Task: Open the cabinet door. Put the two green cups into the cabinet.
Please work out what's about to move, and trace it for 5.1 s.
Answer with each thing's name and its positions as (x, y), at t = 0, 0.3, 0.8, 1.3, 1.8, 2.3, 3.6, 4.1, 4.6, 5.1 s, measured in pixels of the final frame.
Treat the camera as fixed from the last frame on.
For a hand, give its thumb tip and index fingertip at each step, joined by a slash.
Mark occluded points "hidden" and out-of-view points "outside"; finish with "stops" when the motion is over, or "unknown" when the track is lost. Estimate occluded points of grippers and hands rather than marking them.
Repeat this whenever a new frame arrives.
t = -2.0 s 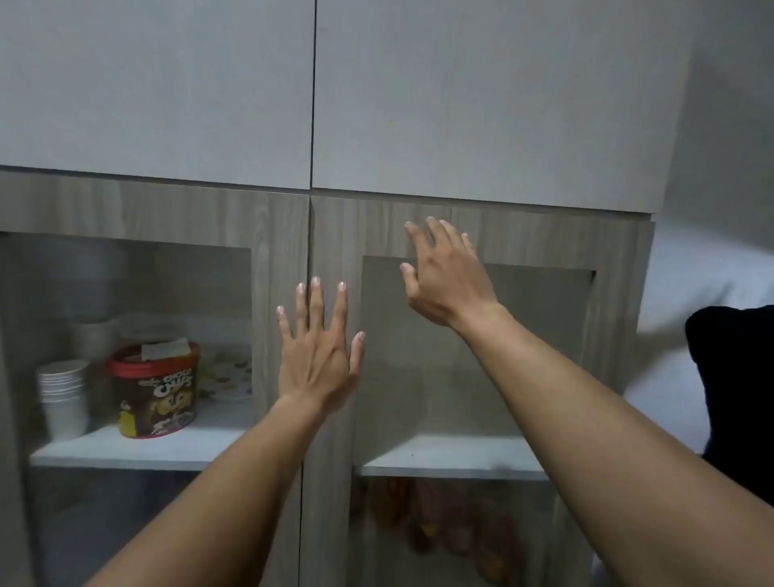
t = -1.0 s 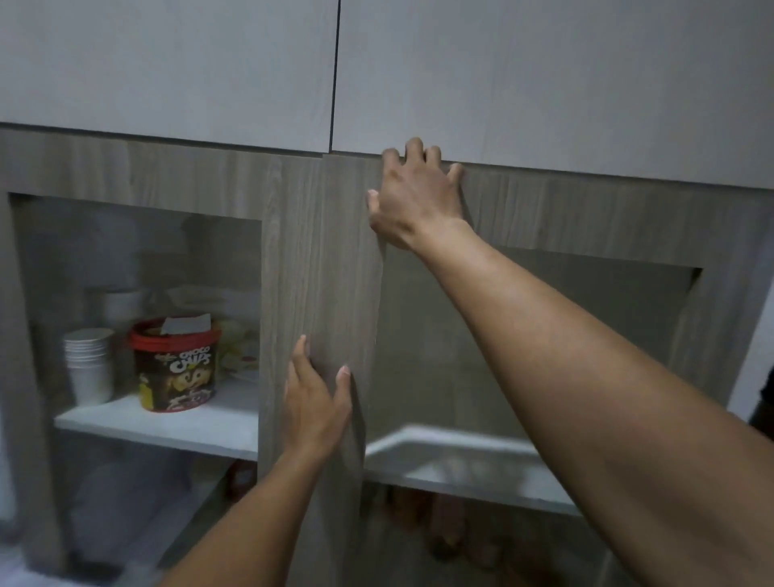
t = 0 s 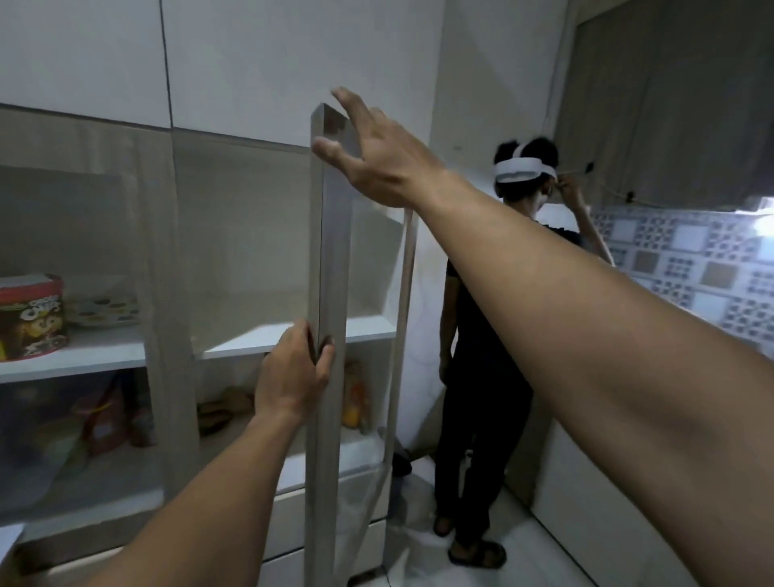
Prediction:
wood-framed glass cabinet door: (360, 381) (419, 389) (509, 370) (536, 345) (540, 356) stops
left hand: (331, 341)/(314, 347) (433, 363)/(416, 357) (608, 365)/(561, 297) (661, 350)/(619, 291) (606, 296)/(570, 257) (368, 283)/(343, 243) outside outside outside outside
right hand: (317, 142)/(336, 93) (432, 164)/(449, 122) (638, 189)/(639, 144) (708, 204)/(707, 156) (629, 206)/(630, 161) (396, 230)/(400, 186) outside outside outside outside

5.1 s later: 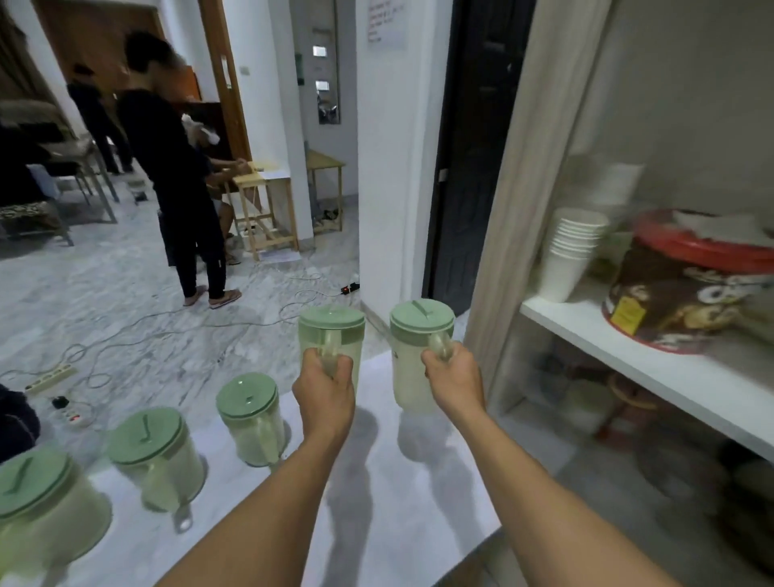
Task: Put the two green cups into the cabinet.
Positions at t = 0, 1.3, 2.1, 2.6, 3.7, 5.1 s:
green lidded cup: (331, 355) hidden hidden hidden outside hidden

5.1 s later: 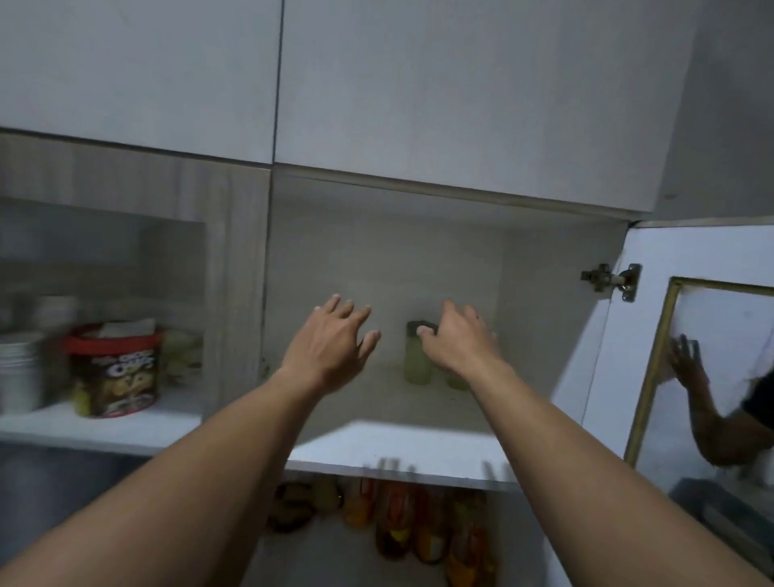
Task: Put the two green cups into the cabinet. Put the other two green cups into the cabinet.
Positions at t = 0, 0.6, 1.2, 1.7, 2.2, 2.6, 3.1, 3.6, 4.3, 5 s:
green lidded cup: hidden outside outside outside outside outside outside outside outside (434, 467)
green lidded cup: hidden hidden hidden hidden hidden hidden hidden hidden outside (254, 425)
left hand: (376, 329)/(365, 301) outside unknown
right hand: (422, 325)/(446, 308) (85, 382)/(156, 323) outside outside outside outside outside outside outside (447, 433)/(447, 461)

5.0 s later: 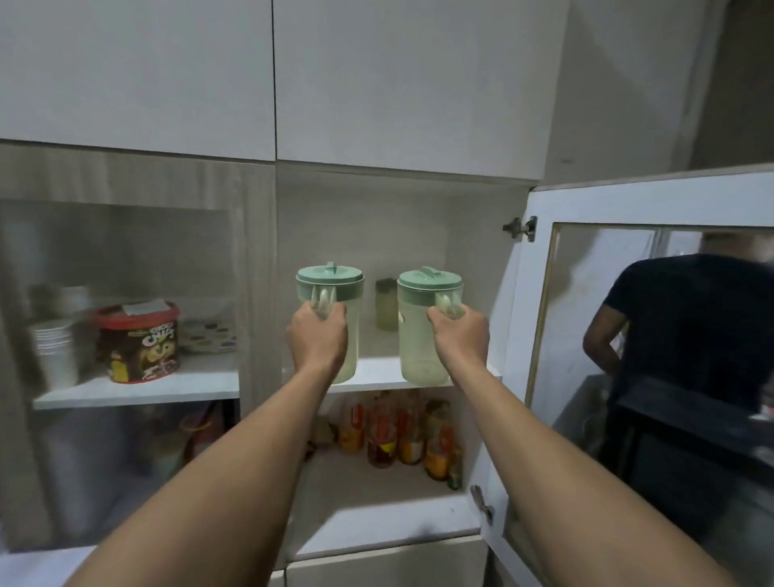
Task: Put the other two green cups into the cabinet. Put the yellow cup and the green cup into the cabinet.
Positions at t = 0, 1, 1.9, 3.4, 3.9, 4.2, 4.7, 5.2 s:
green lidded cup: (428, 327) (397, 312) (363, 306) stops
green lidded cup: (329, 322) (350, 303) (326, 305) stops
left hand: (337, 302)/(339, 313) (355, 294)/(354, 299) (333, 297)/(330, 302) (352, 292)/(334, 284) (355, 292)/(343, 274) (249, 302)/(221, 277) outside unknown
right hand: (433, 310)/(434, 322) (398, 298)/(399, 300) (363, 300)/(366, 303) (369, 296)/(381, 284) (372, 283)/(382, 274) (286, 273)/(299, 258) outside outside

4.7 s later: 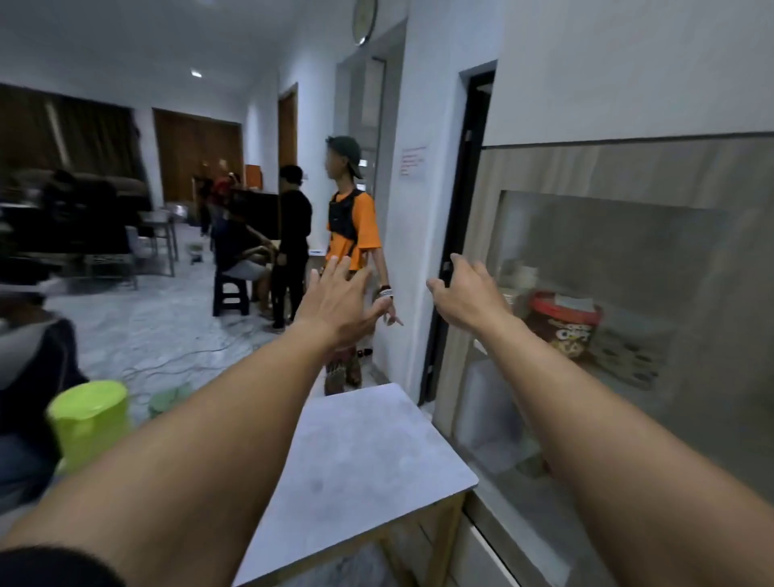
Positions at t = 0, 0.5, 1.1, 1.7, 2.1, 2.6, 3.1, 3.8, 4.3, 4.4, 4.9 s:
green lidded cup: (171, 403) (171, 403) (171, 403) (163, 414) (172, 405) (227, 364) (338, 373) outside outside outside outside
large yellow lidded cup: (89, 424) (89, 424) (89, 424) (77, 416) (86, 413) (141, 355) (254, 343) (548, 455) outside outside outside
left hand: (389, 295)/(368, 265) (174, 340)/(156, 315) (61, 437)/(32, 435) (99, 426)/(96, 439) (95, 406)/(89, 421) (146, 338)/(136, 355) (260, 309)/(251, 333) (574, 384)/(555, 431) outside outside outside
right hand: (436, 277)/(456, 261) (233, 316)/(258, 300) (142, 414)/(168, 397) (141, 429)/(147, 435) (163, 411)/(164, 419) (218, 357)/(218, 366) (324, 352)/(312, 367) outside unknown

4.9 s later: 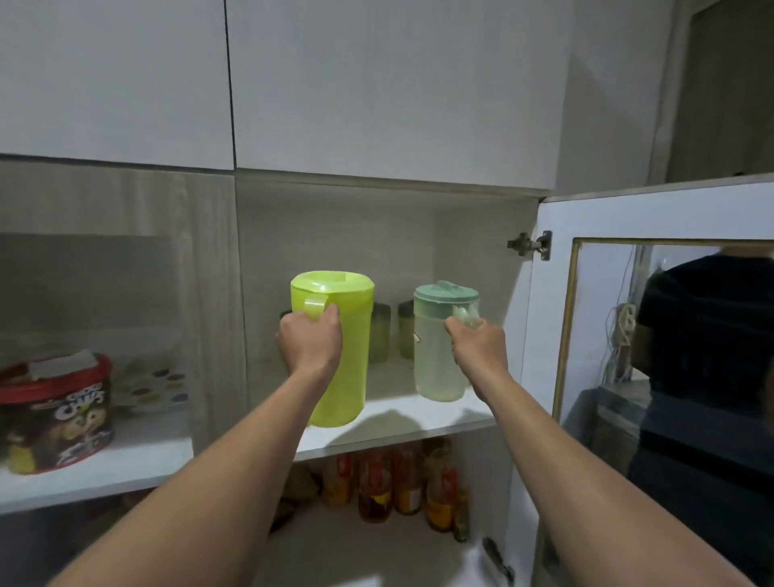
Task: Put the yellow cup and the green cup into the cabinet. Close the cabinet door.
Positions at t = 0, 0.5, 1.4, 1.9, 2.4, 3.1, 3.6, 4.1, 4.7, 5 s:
wood-framed glass cabinet door: (653, 399) (653, 399) (653, 399) (653, 399) (653, 399) (653, 399) (738, 349) outside (477, 453) (394, 411)
green lidded cup: (444, 341) (431, 334) (430, 337) stops
large yellow lidded cup: (331, 347) (355, 339) (390, 327) stops
left hand: (326, 306)/(327, 333) (353, 310)/(353, 329) (391, 316)/(392, 330) (401, 307)/(372, 311) (440, 294)/(427, 288) (706, 223)/(692, 207) outside outside outside/(505, 100) (319, 158)/(310, 110)
right hand: (449, 323)/(453, 338) (437, 321)/(435, 331) (428, 335)/(428, 343) (430, 330)/(454, 328) (486, 325)/(501, 306) outside outside outside (510, 145)/(511, 161) (355, 201)/(402, 168)

